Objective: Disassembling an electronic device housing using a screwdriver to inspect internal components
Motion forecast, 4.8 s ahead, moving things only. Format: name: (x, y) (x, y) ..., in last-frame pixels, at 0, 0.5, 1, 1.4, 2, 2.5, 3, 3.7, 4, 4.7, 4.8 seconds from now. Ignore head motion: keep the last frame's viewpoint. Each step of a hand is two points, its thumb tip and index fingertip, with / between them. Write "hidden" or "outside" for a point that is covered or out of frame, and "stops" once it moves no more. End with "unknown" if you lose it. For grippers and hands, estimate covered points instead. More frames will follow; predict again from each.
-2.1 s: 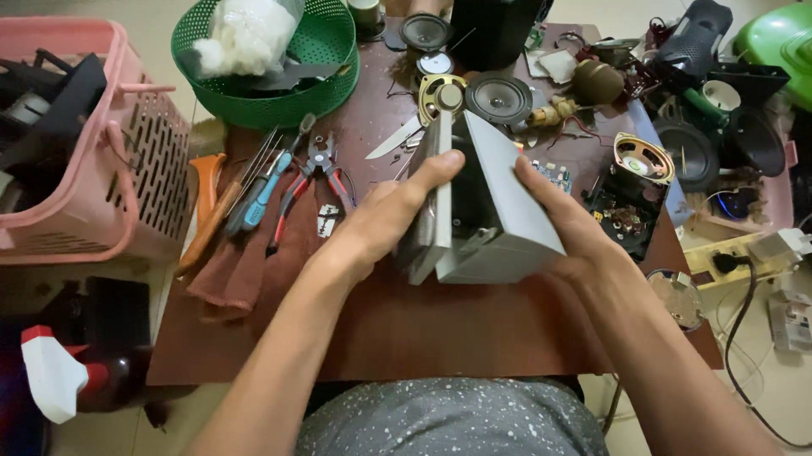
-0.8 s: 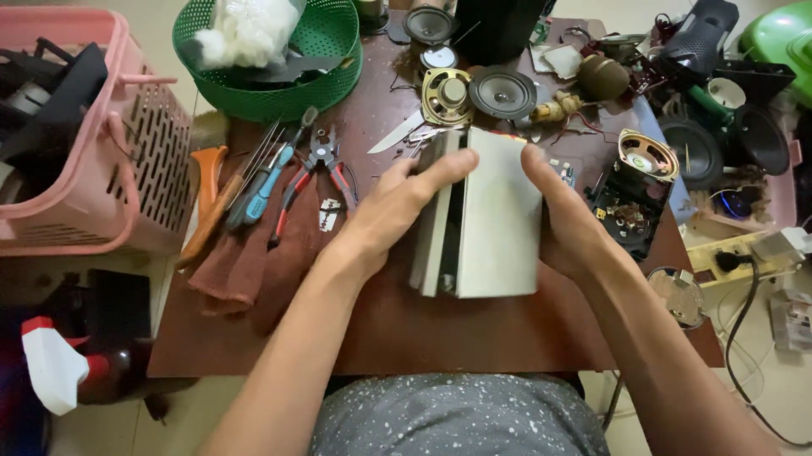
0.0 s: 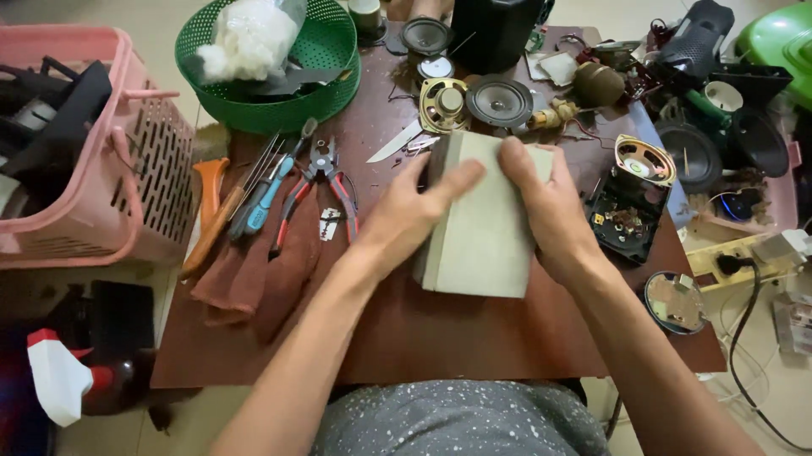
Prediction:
gray plastic speaker housing: (488, 215) (487, 195) (485, 198) (497, 196) (505, 213) (499, 222) (501, 231) (505, 233) (499, 226) stops
gray speaker front panel: (436, 234) hidden hidden hidden (560, 201) (554, 215) (563, 225) (568, 225) (558, 219) stops
small red screwdriver: (399, 172) (399, 172) (390, 182) (383, 189) (374, 200) (366, 211) (395, 223) (393, 235) (393, 212) stops
left hand: (493, 166)/(463, 160) (420, 157)/(448, 177) (410, 142)/(427, 163) (405, 171)/(406, 178) (378, 208)/(388, 199) (370, 217)/(383, 210) (406, 225)/(393, 238) (405, 243)/(399, 220) (395, 193)/(404, 232) (376, 203)/(394, 247) (386, 199)/(402, 220)
right hand: (506, 143)/(515, 152) (553, 138)/(481, 155) (523, 162)/(499, 193) (532, 143)/(514, 183) (516, 141)/(507, 181) (498, 159)/(493, 192) (501, 169)/(496, 198) (494, 170)/(499, 202) (493, 171)/(498, 205) stops

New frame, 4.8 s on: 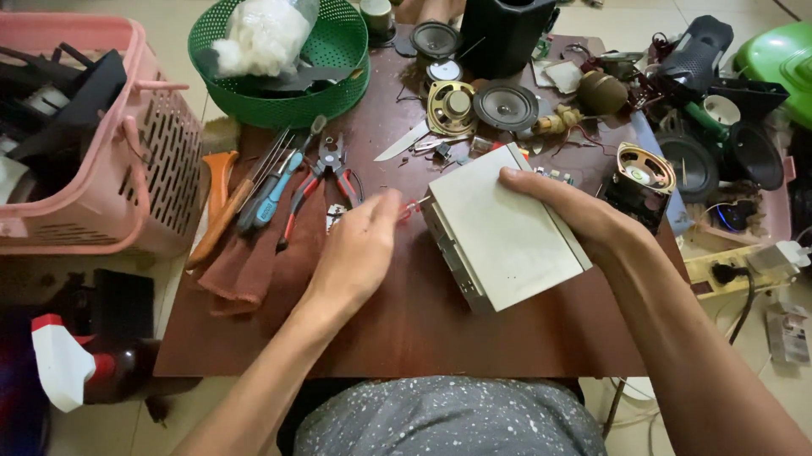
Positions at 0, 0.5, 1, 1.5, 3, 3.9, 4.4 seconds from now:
gray plastic speaker housing: (505, 228) (499, 227) (501, 226) (497, 224) (492, 226) (486, 217) (475, 211)
gray speaker front panel: (561, 219) (555, 220) (557, 219) (552, 216) (550, 221) (563, 187) (570, 177)
small red screwdriver: (405, 213) (398, 206) (396, 211) (392, 201) (401, 200) (384, 201) (382, 206)
left hand: (398, 195)/(412, 216) (384, 192)/(389, 223) (401, 221)/(390, 202) (403, 205)/(390, 194) (394, 180)/(398, 215) (389, 198)/(391, 208) (382, 203)/(394, 211)
right hand: (499, 173)/(508, 211) (499, 170)/(506, 210) (499, 167)/(506, 206) (500, 166)/(505, 206) (520, 152)/(503, 195) (567, 133)/(563, 131) (470, 205)/(505, 202)

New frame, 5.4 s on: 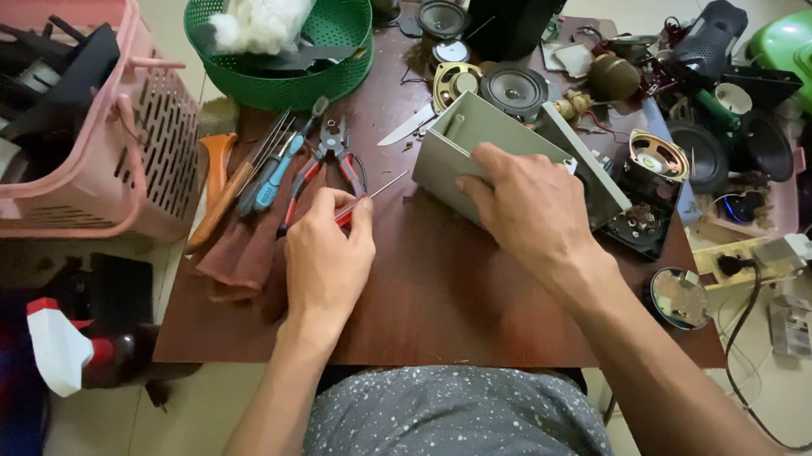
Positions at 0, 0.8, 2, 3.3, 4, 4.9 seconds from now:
gray plastic speaker housing: (488, 157) (490, 160) (490, 160) (383, 79) stops
gray speaker front panel: (579, 165) (579, 165) (579, 165) (529, 173) (498, 182) (503, 181)
small round gray speaker driver: hidden (564, 196) (564, 196) (505, 178) (475, 190) (465, 183)
small red screwdriver: (362, 204) (362, 207) (408, 224) stops
left hand: (365, 206)/(354, 210) (366, 208)/(354, 210) (516, 229)/(469, 150) (402, 131)/(356, 68) (461, 197)/(453, 191) (444, 193)/(439, 191)
right hand: (470, 182)/(485, 182) (416, 220)/(398, 201) (671, 198)/(671, 189) (549, 197)/(532, 191) (515, 204)/(518, 194) (514, 203)/(517, 195)

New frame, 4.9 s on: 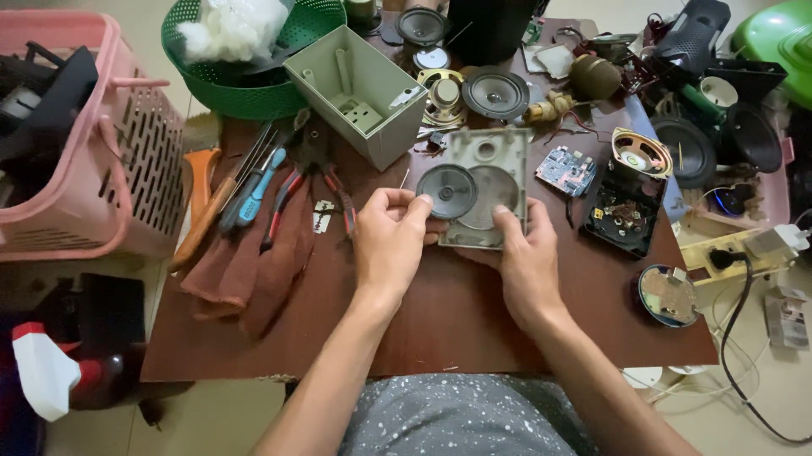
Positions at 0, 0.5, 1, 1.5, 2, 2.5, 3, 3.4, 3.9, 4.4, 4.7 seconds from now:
gray speaker front panel: (486, 187) (572, 180) (478, 193) (462, 212) (442, 219) (444, 218) (435, 226) (429, 222) (443, 213) (464, 221) (471, 181)
metal mesh grille: hidden hidden hidden (449, 212) (445, 218) (452, 216) (458, 212) (452, 206) (484, 206) (509, 208) (517, 212)
small round gray speaker driver: (447, 191) (484, 182) (506, 169) stops
left hand: (426, 203)/(423, 201) (465, 191)/(457, 193) (461, 176)/(461, 171) (437, 176)/(435, 205) (423, 188)/(420, 197) (411, 175)/(428, 189) (409, 172)/(422, 189) (427, 181)/(423, 193) (459, 178)/(446, 191) (489, 218)/(463, 188) (477, 196)/(470, 169)
right hand: (497, 209)/(500, 202) (603, 196)/(584, 202) (515, 201)/(513, 197) (451, 230)/(448, 222) (467, 204)/(472, 192) (495, 177)/(458, 208) (513, 158)/(458, 184) (442, 225)/(462, 197) (484, 230)/(472, 205) (509, 246)/(481, 202) (528, 246)/(489, 205)

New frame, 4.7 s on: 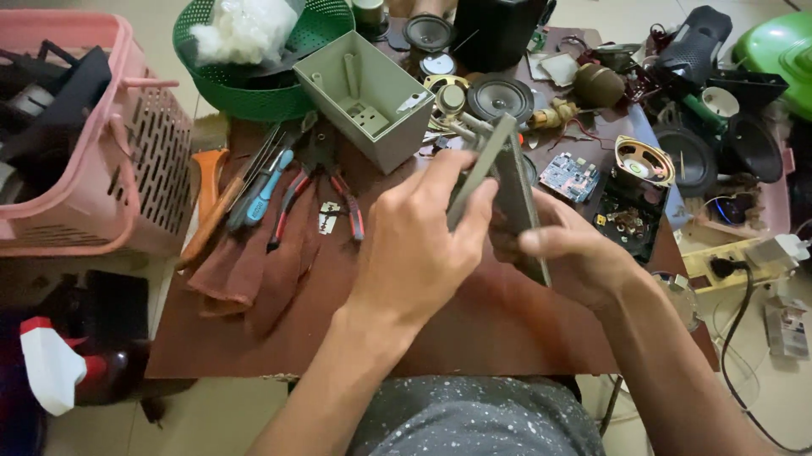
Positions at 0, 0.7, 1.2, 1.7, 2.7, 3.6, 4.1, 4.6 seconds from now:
gray speaker front panel: (478, 175) (459, 172) (479, 161) (442, 187) (468, 206) (458, 216) (480, 237) (462, 248)
metal mesh grille: (520, 209) (495, 209) (496, 198) (470, 206) (497, 212) (489, 216) (493, 242) (485, 254)
left hand: (482, 192)/(475, 165) (470, 180)/(467, 175) (491, 170)/(491, 166) (443, 172)/(444, 175) (479, 187)/(485, 186) (497, 206)/(472, 193) (455, 198)/(450, 188) (436, 196)/(427, 188)
right hand: (532, 242)/(492, 202) (484, 203)/(467, 199) (512, 182)/(475, 178) (449, 200)/(461, 186) (477, 224)/(498, 196) (477, 227)/(490, 179) (527, 193)/(479, 217) (502, 196)/(455, 220)

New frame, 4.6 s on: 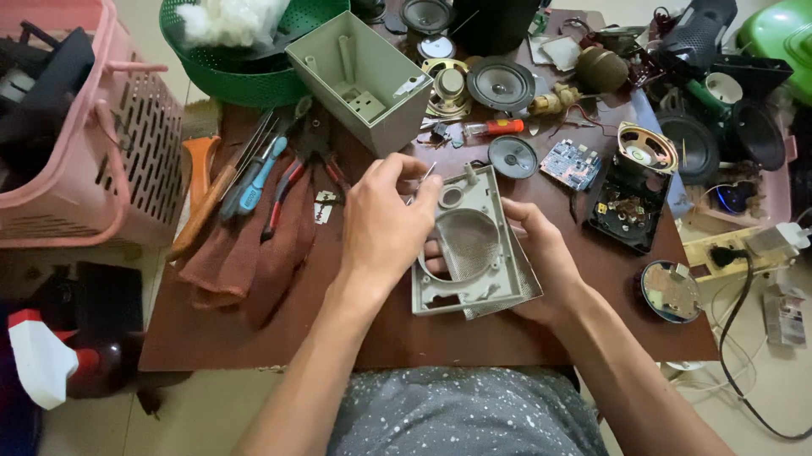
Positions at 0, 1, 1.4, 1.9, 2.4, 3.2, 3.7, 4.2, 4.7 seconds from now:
gray speaker front panel: (462, 241) (475, 231) (476, 230) (502, 210) (496, 215) (472, 263) stops
metal mesh grille: (485, 247) (484, 234) (487, 234) (509, 220) (506, 223) (477, 267) stops
metal tweezers: hidden hidden hidden hidden (464, 160) (428, 204) (427, 204) (418, 200) (411, 190)
left hand: (436, 187)/(426, 179) (412, 228)/(398, 218) (417, 205)/(410, 195) (443, 158)/(445, 132) (442, 165)/(442, 157) (459, 210)/(439, 204) (454, 207)/(438, 204) (448, 197)/(438, 206) (448, 197)/(433, 202)
right hand: (503, 188)/(454, 212) (474, 182)/(466, 206) (474, 199)/(466, 216) (521, 181)/(511, 189) (514, 187)/(501, 194) (459, 243)/(456, 259) (458, 246)/(452, 263) (460, 250)/(454, 259) (462, 242)/(454, 255)

